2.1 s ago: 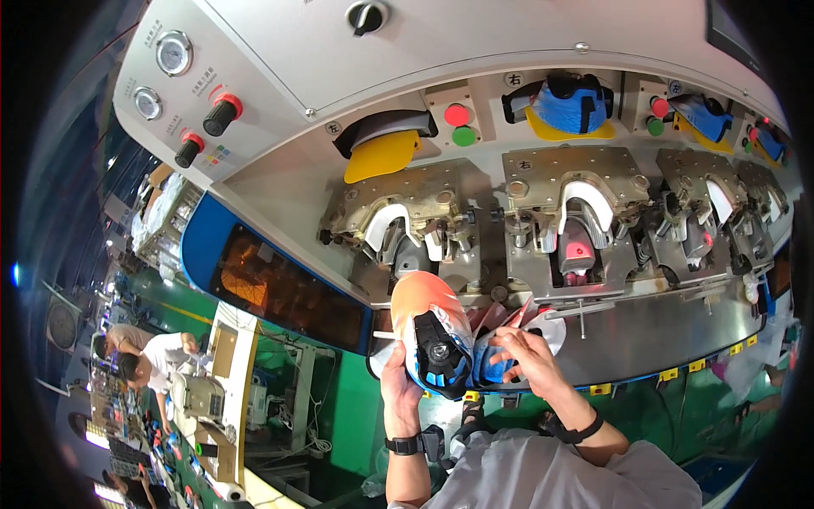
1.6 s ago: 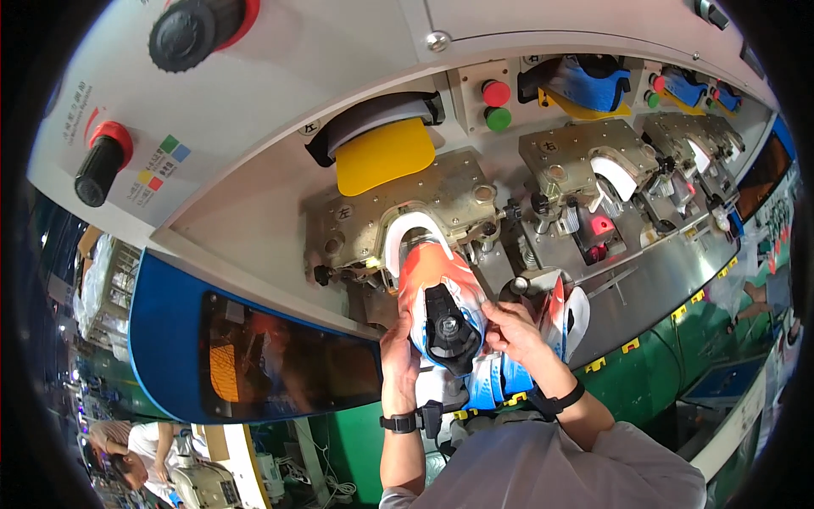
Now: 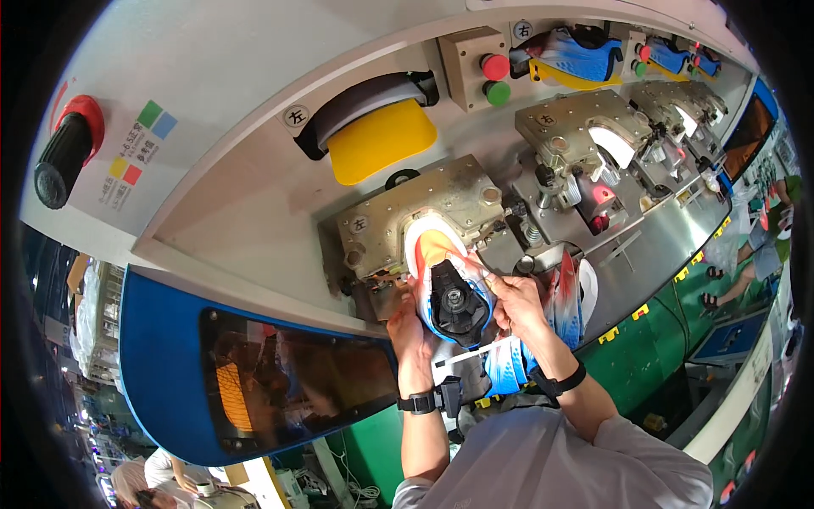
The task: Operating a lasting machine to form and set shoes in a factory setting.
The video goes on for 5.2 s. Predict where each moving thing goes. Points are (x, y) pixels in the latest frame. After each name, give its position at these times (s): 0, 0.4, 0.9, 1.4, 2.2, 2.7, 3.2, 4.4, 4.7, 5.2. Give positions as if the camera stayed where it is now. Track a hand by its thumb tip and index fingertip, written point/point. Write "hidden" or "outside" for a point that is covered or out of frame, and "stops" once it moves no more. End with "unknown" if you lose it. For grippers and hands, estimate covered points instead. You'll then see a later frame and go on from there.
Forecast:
orange and blue shoe upper: (575, 56) (575, 56) (575, 56) (575, 52) (582, 243) (592, 215) (591, 214) (589, 217) (591, 216) (613, 206)
left hand: (405, 290)/(414, 281) (407, 291)/(415, 280) (414, 291)/(424, 288) (390, 367)/(397, 361) (571, 254)/(574, 243) (566, 220)/(570, 218) (562, 222)/(566, 220) (551, 228)/(557, 223) (554, 226)/(559, 221) (548, 247)/(555, 244)
right hand: (489, 273)/(485, 290) (487, 274)/(484, 290) (487, 277)/(484, 292) (620, 72)/(624, 53) (677, 248)/(666, 241) (633, 203)/(629, 221) (631, 204)/(626, 223) (624, 211)/(619, 225) (624, 215)/(617, 224) (668, 155)/(666, 146)

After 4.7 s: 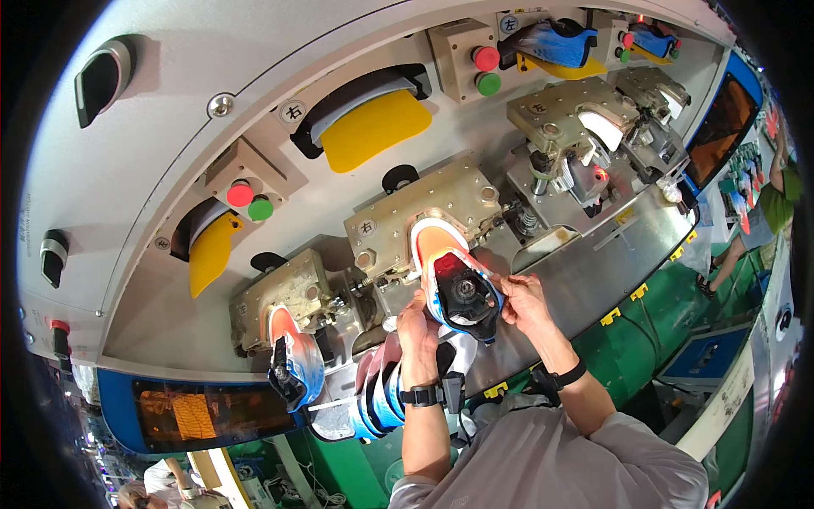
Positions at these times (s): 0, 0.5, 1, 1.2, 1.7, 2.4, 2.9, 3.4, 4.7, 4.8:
orange and blue shoe upper: (552, 43) (552, 43) (600, 84) (620, 223) (598, 213) (587, 202) (585, 203) (581, 206) (608, 195) (608, 195)
orange and blue shoe upper: (654, 41) (654, 41) (654, 41) (654, 41) (654, 41) (654, 41) (654, 41) (654, 41) (662, 46) (669, 50)
left hand: (417, 291)/(426, 283) (402, 316)/(413, 312) (536, 312)/(536, 288) (576, 255)/(583, 236) (569, 226)/(574, 219) (560, 213)/(564, 210) (556, 215)/(560, 210) (553, 213)/(558, 208) (656, 242)/(650, 247) (666, 233)/(654, 234)
right hand: (499, 275)/(491, 285) (555, 198)/(555, 184) (613, 123)/(611, 104) (664, 278)/(667, 258) (634, 201)/(626, 219) (617, 188)/(620, 205) (616, 189)/(619, 204) (613, 192)/(614, 205) (662, 51)/(661, 39) (669, 61)/(668, 50)

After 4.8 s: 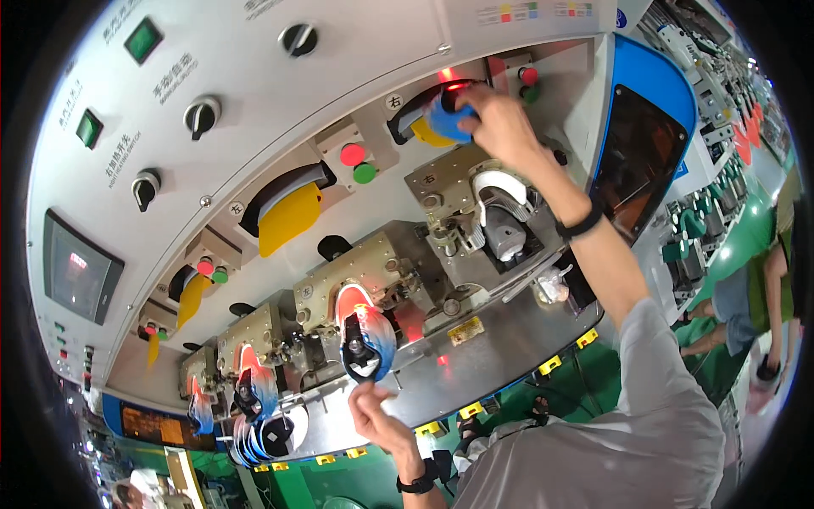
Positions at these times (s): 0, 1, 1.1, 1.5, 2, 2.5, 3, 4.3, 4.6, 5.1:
orange and blue shoe upper: (452, 115) (509, 252) (509, 251) (508, 248) (510, 246) (513, 248) (510, 252) (490, 266) stops
left hand: (355, 397)/(369, 389) (475, 267)/(485, 261) (474, 264)/(483, 261) (474, 265)/(483, 263) (475, 264)/(484, 262) (473, 265)/(481, 260) (471, 266)/(479, 260) (266, 480)/(264, 480) (254, 464)/(241, 461) (264, 458)/(251, 447)
right hand: (467, 128)/(465, 108) (550, 242)/(549, 259) (548, 241)/(547, 257) (545, 240)/(545, 255) (545, 240)/(543, 252) (544, 240)/(540, 252) (539, 245)/(538, 257) (306, 477)/(304, 457) (276, 463)/(282, 439) (263, 453)/(277, 440)

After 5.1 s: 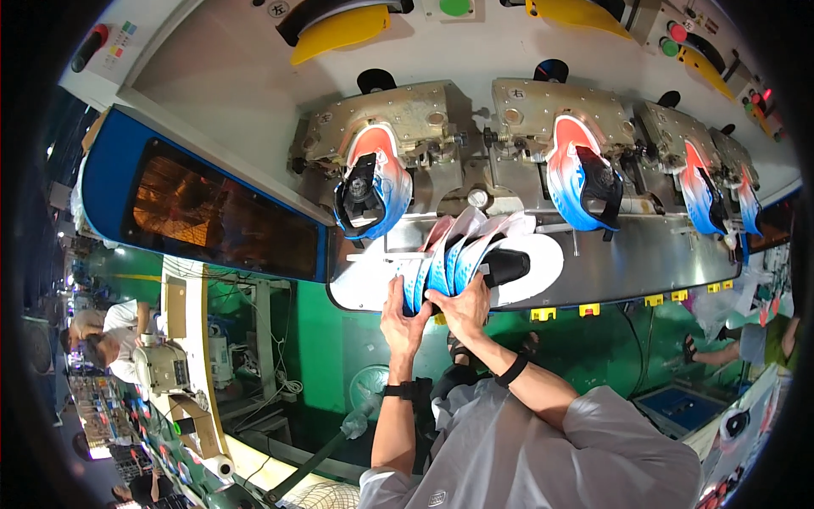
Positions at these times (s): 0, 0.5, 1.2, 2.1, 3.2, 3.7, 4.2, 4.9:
orange and blue shoe upper: (420, 270) (516, 317) (535, 279) (339, 18) stops
orange and blue shoe upper: (441, 263) (451, 274) (479, 307) (304, 307) (387, 278) (694, 120) outside (580, 0)
orange and blue shoe upper: (463, 260) (454, 277) (428, 324) (275, 352) (354, 330) (486, 247) (482, 255) (539, 274)
orange and blue shoe upper: (506, 265) (483, 296) (415, 376) (265, 375) (335, 360) (464, 313) (439, 309) (525, 341)
left hand: (432, 304)/(400, 281) (425, 356)/(428, 354) (525, 382)/(481, 322) (316, 401)/(297, 317) (383, 374)/(376, 284) (533, 338)/(501, 257) (511, 351)/(481, 273) (616, 366)/(567, 292)
right hand: (433, 294)/(468, 276) (559, 355)/(535, 327) (597, 341)/(580, 298) (352, 22)/(356, 8) (570, 318)/(535, 250) (737, 200)/(749, 185) (584, 1)/outside (680, 77)/(666, 82)

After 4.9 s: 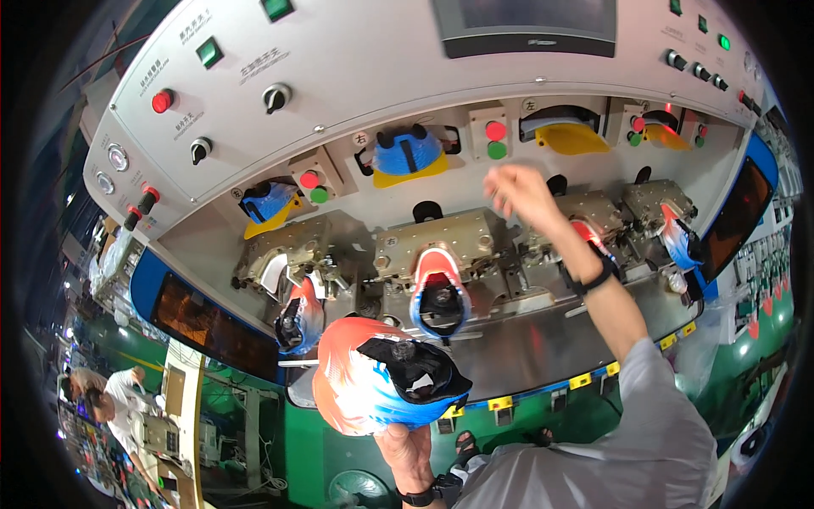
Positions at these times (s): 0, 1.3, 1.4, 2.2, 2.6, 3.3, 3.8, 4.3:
orange and blue shoe upper: (589, 244) (589, 244) (589, 244) (589, 244) (589, 244) (594, 263) stops
orange and blue shoe upper: (389, 373) (570, 127) stops
orange and blue shoe upper: (356, 412) (520, 353) (545, 343) (674, 256) (696, 138) (672, 129) stops
left hand: (396, 429)/(383, 382) (559, 392)/(528, 351) (577, 386)/(550, 346) (696, 293)/(666, 266) (591, 295)/(574, 302) (574, 297)/(570, 301) (560, 297)/(563, 297) (569, 294)/(571, 293)
right hand: (497, 177)/(492, 188) (599, 134)/(603, 128) (624, 144)/(622, 152) (710, 304)/(714, 270) (706, 155)/(709, 147) (696, 142)/(691, 148) (695, 161)/(692, 171) (692, 279)/(693, 263)

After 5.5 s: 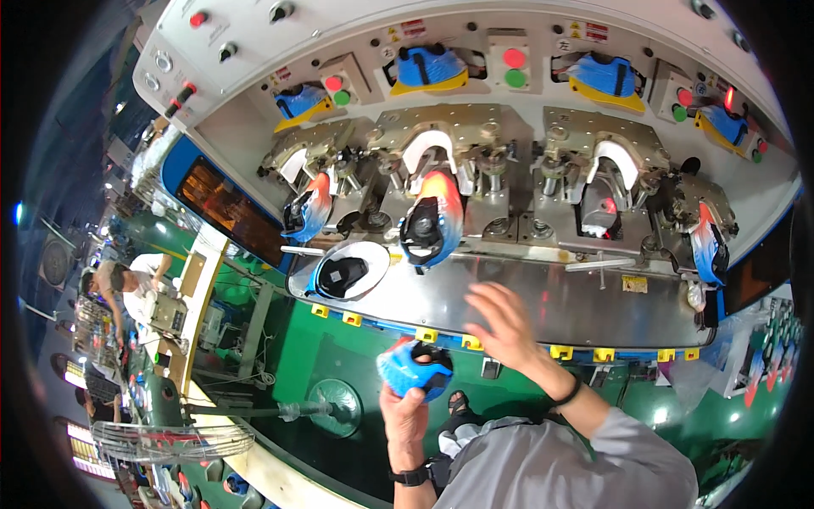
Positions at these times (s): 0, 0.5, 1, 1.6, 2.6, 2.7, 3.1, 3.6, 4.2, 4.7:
orange and blue shoe upper: (308, 210) (308, 210) (308, 210) (310, 201) (588, 338) (602, 340) (632, 347) (606, 493) outside outside
orange and blue shoe upper: (432, 219) (393, 268) (320, 308) (256, 307) (569, 344) (583, 344) (614, 347) hidden hidden hidden
orange and blue shoe upper: (413, 366) (280, 328) (263, 312) (208, 291) (637, 359) (656, 362) (674, 347) hidden hidden hidden
orange and blue shoe upper: (708, 244) (708, 244) (708, 244) (708, 244) (708, 244) (708, 244) (708, 255) (713, 422) outside outside
left hand: (423, 388)/(416, 355) (340, 369)/(349, 341) (322, 345)/(334, 317) (261, 326)/(269, 317) (574, 376)/(563, 339) (587, 383)/(575, 343) (611, 390)/(604, 352) unknown
right hand: (479, 323)/(482, 293) (416, 307)/(430, 283) (338, 342)/(339, 313) (311, 235)/(311, 221) (656, 357)/(668, 328) (707, 316)/(726, 293) (698, 297)/(708, 287) (685, 449)/(692, 452) outside outside

